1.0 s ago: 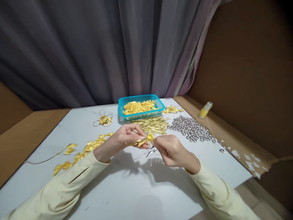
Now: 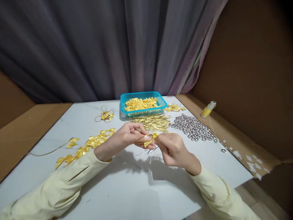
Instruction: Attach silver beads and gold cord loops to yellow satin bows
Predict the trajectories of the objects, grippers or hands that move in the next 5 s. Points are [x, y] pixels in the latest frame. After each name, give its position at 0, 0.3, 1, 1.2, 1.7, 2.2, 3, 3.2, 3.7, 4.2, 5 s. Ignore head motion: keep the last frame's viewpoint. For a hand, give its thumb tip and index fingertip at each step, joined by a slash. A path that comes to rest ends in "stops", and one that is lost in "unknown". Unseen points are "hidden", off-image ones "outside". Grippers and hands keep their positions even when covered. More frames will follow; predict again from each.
yellow satin bow with gold cord loop: [152, 138] [151, 137] [151, 134] [152, 134] [154, 133] [152, 130] [151, 138] [150, 138] [148, 139] [142, 132] [127, 128]
thin sewing needle with thread: hidden hidden hidden hidden hidden [153, 138] [179, 114] [200, 98] [250, 72] [151, 159] hidden
left hand: [152, 139]/[146, 138] [151, 137]/[146, 136] [148, 134]/[145, 134] [150, 134]/[145, 133] [150, 134]/[148, 131] [148, 131]/[146, 128] [150, 136]/[149, 135] [149, 138]/[148, 138] [146, 140]/[147, 142] [145, 132]/[144, 133] [125, 130]/[128, 130]
right hand: [163, 146]/[164, 154] [159, 141]/[163, 151] [157, 140]/[161, 149] [158, 140]/[161, 149] [157, 142]/[158, 149] [158, 142]/[162, 150] [178, 117]/[175, 124] [195, 106]/[189, 112] [231, 92]/[218, 102] [157, 162]/[158, 171] [162, 154]/[159, 158]

